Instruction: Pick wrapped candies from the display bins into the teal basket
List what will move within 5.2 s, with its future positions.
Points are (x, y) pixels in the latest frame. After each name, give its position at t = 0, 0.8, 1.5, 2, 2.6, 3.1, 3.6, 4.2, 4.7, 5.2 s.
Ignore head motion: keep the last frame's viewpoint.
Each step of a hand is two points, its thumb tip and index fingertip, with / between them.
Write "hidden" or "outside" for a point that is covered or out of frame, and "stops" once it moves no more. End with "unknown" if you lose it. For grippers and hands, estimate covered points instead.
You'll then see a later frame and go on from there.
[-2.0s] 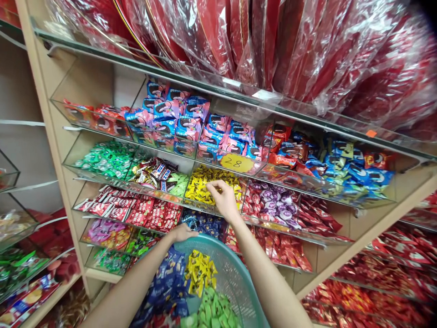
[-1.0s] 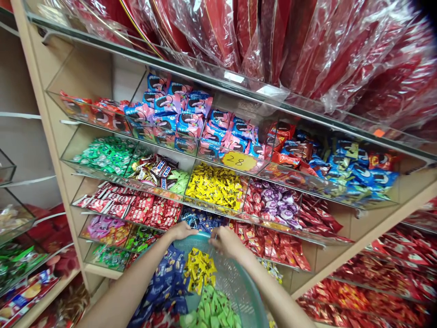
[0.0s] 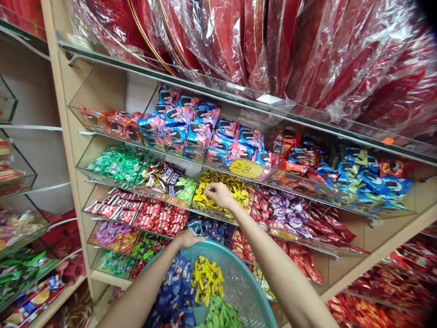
teal plastic basket: (205, 290) (200, 309) (200, 313) (200, 314) (200, 316) (200, 317) (200, 318) (200, 316) (204, 302) (206, 299)
yellow wrapped candy: (206, 194) (220, 260) hidden hidden hidden hidden hidden hidden hidden hidden
right hand: (205, 192)/(205, 195) (220, 266)/(218, 262) (212, 285)/(209, 279) (223, 297)/(219, 296) (216, 296)/(217, 295) (213, 318)/(213, 316) outside/(207, 326) (205, 327)/(207, 319) outside/(199, 323) (212, 284)/(214, 281)

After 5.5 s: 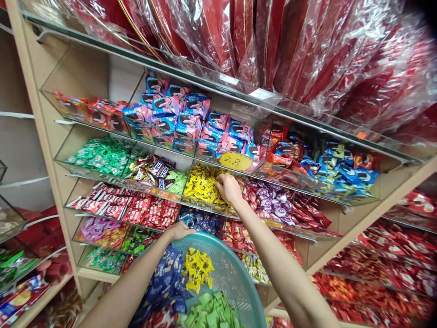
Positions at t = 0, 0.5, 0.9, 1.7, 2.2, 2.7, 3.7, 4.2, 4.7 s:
teal plastic basket: (197, 286) (194, 289) (190, 303) (192, 299) (197, 284) (196, 277) (193, 296) (192, 297) (196, 286)
yellow wrapped candy: hidden (218, 177) (201, 225) (201, 253) hidden hidden hidden hidden hidden
yellow wrapped candy: hidden hidden hidden hidden hidden (204, 181) (202, 240) (205, 249) hidden
right hand: (216, 184)/(216, 182) (219, 175)/(217, 177) (210, 215)/(207, 218) (202, 250)/(201, 255) (213, 192)/(212, 193) (206, 180)/(205, 181) (208, 235)/(207, 238) (209, 247)/(209, 250) (210, 207)/(211, 214)

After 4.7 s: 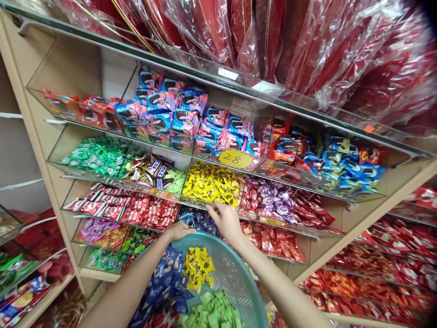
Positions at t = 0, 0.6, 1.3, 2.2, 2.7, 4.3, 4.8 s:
teal plastic basket: (197, 286) (196, 281) (194, 298) (192, 299) hidden (194, 292) (194, 299)
yellow wrapped candy: hidden (194, 176) (203, 220) (208, 262) hidden hidden hidden
yellow wrapped candy: hidden hidden hidden hidden hidden (198, 199) (218, 259)
right hand: (210, 207)/(211, 213) (195, 184)/(194, 180) (206, 226)/(206, 221) (210, 265)/(211, 258) (207, 263)/(208, 257) (199, 203)/(200, 203) (225, 259)/(225, 264)

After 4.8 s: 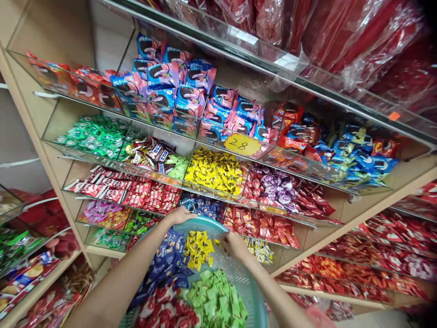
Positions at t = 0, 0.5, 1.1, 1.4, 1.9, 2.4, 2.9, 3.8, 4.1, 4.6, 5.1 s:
teal plastic basket: (194, 277) (195, 274) (197, 263) (196, 255) (198, 260) (192, 280) (178, 288) (193, 271) (188, 279) (198, 266) (195, 262)
yellow wrapped candy: hidden hidden hidden hidden (217, 166) (215, 236) hidden hidden hidden hidden hidden
left hand: (198, 216)/(186, 222) (199, 216)/(185, 221) (197, 216)/(185, 221) (197, 215)/(184, 221) (197, 215)/(184, 221) (199, 216)/(187, 222) (190, 219)/(176, 225) (200, 211)/(190, 215) (212, 202)/(199, 207) (213, 213)/(201, 221) (210, 212)/(195, 221)
right hand: (224, 242)/(224, 247) (217, 236)/(217, 237) (218, 169)/(217, 167) (202, 159)/(200, 156) (217, 168)/(212, 165) (221, 231)/(219, 234) (211, 225)/(211, 229) (221, 216)/(219, 223) (217, 216)/(215, 222) (214, 215)/(211, 219) (220, 185)/(216, 185)

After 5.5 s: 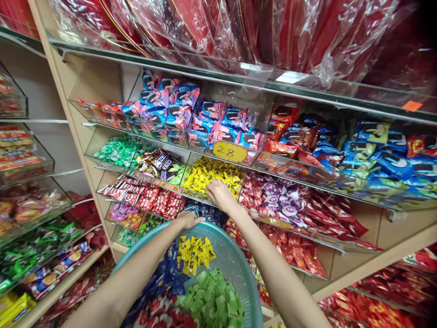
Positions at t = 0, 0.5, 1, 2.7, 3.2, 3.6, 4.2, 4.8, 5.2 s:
teal plastic basket: (186, 281) (186, 276) (185, 276) (182, 278) (181, 274) (181, 269) (182, 265) (182, 268) (182, 278)
yellow wrapped candy: (207, 190) (203, 231) (195, 234) hidden hidden hidden hidden hidden hidden
yellow wrapped candy: hidden hidden hidden hidden hidden hidden hidden (207, 181) (218, 188)
right hand: (206, 190)/(207, 193) (207, 229)/(205, 233) (197, 234)/(194, 236) (202, 234)/(206, 229) (204, 231)/(202, 229) (205, 231)/(204, 227) (206, 187)/(209, 184) (205, 184)/(206, 182) (210, 191)/(211, 184)

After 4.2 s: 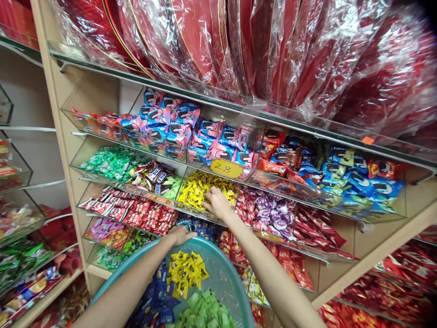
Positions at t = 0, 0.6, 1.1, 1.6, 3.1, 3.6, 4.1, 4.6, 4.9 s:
teal plastic basket: (176, 288) (176, 291) (176, 304) (173, 308) (176, 299) (175, 308) (175, 307) (178, 294) (179, 294)
yellow wrapped candy: hidden (205, 195) (217, 204) (178, 259) hidden hidden hidden hidden hidden
yellow wrapped candy: hidden hidden hidden hidden (206, 202) (198, 252) (191, 250) hidden hidden
right hand: (204, 202)/(206, 199) (202, 199)/(204, 197) (209, 206)/(209, 200) (180, 272)/(181, 268) (204, 199)/(205, 201) (200, 248)/(200, 251) (193, 246)/(194, 249) (211, 207)/(208, 206) (208, 204)/(207, 206)

